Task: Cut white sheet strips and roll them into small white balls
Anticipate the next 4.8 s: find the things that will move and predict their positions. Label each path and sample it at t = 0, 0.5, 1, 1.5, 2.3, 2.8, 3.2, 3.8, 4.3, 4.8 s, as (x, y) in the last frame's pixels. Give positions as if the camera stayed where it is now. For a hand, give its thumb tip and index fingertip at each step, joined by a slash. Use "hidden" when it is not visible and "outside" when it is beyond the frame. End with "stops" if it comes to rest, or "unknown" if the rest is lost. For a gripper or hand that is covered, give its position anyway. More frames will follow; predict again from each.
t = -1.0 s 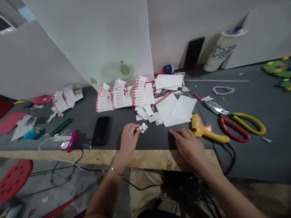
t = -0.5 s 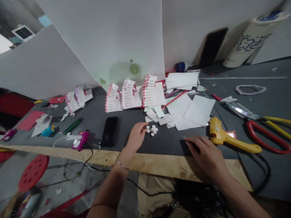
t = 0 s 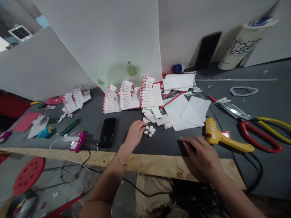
white paper sheet: (196, 111) (196, 111) (196, 111) (197, 106) (212, 149) (203, 145) (189, 144) (190, 142) (192, 146) (217, 162)
yellow glue gun: (216, 134) (216, 134) (216, 134) (213, 129) (222, 126) stops
left hand: (144, 128)/(148, 127) (144, 125)/(147, 125) (184, 135)/(180, 137) (188, 113)/(184, 111) (200, 142)/(188, 139) (191, 142)/(196, 144) (172, 149)/(175, 149) (172, 149)/(174, 151) (170, 146)/(169, 148) (203, 153)/(200, 155)
right hand: (184, 143)/(181, 141) (185, 142)/(180, 141) (223, 139)/(218, 138) (217, 137)/(214, 124) (226, 131)/(227, 118) (220, 146)/(213, 148) (210, 152)/(202, 153) (213, 154)/(207, 154) (219, 148)/(216, 150) (227, 138)/(220, 140)

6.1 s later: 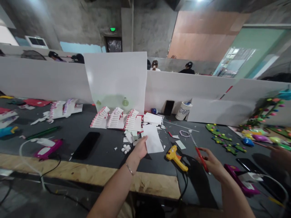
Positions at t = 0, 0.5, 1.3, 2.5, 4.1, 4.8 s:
white paper sheet: (153, 139) (156, 140) (163, 146) (153, 135) (156, 136) (155, 137)
red and yellow scissors: (198, 151) (197, 161) (179, 172) (173, 174) hidden (169, 173)
left hand: (150, 136)/(152, 136) (153, 138)/(155, 137) (161, 145)/(163, 147) (148, 133)/(146, 124) (151, 136)/(150, 126) (150, 134)/(149, 126)
right hand: (193, 154)/(195, 151) (206, 167)/(179, 163) (188, 164)/(169, 178) (167, 178)/(166, 174) unknown

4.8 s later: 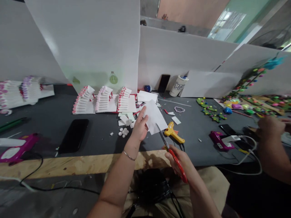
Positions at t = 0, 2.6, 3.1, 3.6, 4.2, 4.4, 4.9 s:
white paper sheet: (154, 117) (163, 123) (163, 123) (162, 123) (166, 126) stops
red and yellow scissors: (169, 150) hidden (174, 151) stops
left hand: (149, 115)/(146, 106) (162, 122)/(156, 110) (161, 122)/(159, 114) (159, 120)/(159, 117) (164, 124)/(163, 121) stops

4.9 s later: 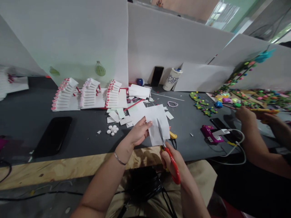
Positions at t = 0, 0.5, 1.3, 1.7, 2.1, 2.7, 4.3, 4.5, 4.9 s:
white paper sheet: (157, 124) (156, 124) (156, 128) (156, 129) (156, 129) (156, 133) (150, 132) (149, 132) (136, 118)
red and yellow scissors: (165, 149) (165, 149) (165, 147) (165, 147) (165, 147) (165, 146) (160, 138) (162, 133) (178, 113)
left hand: (156, 122)/(156, 118) (156, 122)/(155, 120) (156, 122)/(158, 125) (156, 122)/(157, 126) (156, 123)/(158, 125) (157, 122)/(159, 127) (151, 120)/(153, 123) (146, 119)/(151, 119) (133, 112)/(135, 109)
right hand: (160, 151)/(160, 153) (158, 150)/(158, 151) (159, 151)/(161, 155) (158, 148)/(158, 150) (157, 148)/(160, 152) (159, 149)/(159, 150) (153, 138)/(154, 143) (159, 131)/(154, 138) (176, 116)/(177, 111)

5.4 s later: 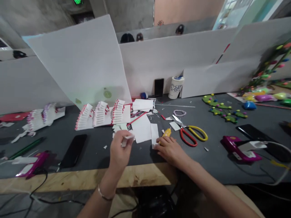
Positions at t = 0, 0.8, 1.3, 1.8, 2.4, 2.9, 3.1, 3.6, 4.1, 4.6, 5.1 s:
white paper sheet: (128, 139) (145, 155) (146, 155) (145, 157) (143, 157) (143, 158) (144, 158) (143, 158) (143, 158) (144, 157) (142, 161)
left hand: (132, 138)/(133, 137) (137, 162)/(138, 161) (134, 159)/(137, 158) (132, 159)/(134, 160) (130, 158)/(130, 161) (129, 158)/(128, 162) (130, 158)/(127, 162) (130, 158)/(126, 161) (132, 164)/(135, 162) (132, 160)/(132, 163) (133, 158)/(134, 162)
right hand: (161, 148)/(157, 147) (161, 158)/(158, 160) (160, 158)/(157, 158) (156, 161)/(156, 162) (157, 157)/(157, 161) (156, 156)/(160, 159) (156, 155)/(160, 159) (157, 155)/(160, 158) (157, 159)/(153, 159) (155, 157)/(154, 158) (154, 159)/(156, 169)

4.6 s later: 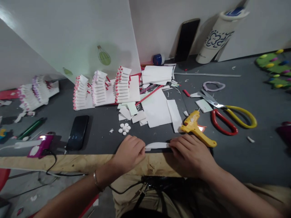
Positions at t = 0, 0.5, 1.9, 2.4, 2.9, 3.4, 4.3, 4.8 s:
white paper sheet: (157, 145) (157, 152) (164, 145) (159, 148) (157, 144) stops
left hand: (142, 148)/(143, 151) (145, 148)/(146, 153) (150, 148)/(146, 154) (146, 149)/(145, 152) (143, 141)/(144, 144) (142, 141)/(149, 142) (140, 145)/(146, 147) (140, 150)/(143, 148)
right hand: (173, 147)/(170, 147) (173, 150)/(174, 161) (177, 140)/(178, 144) (174, 145)/(173, 148) (175, 141)/(173, 143) (178, 143)/(171, 143) (181, 148)/(170, 144) (182, 148)/(170, 144)

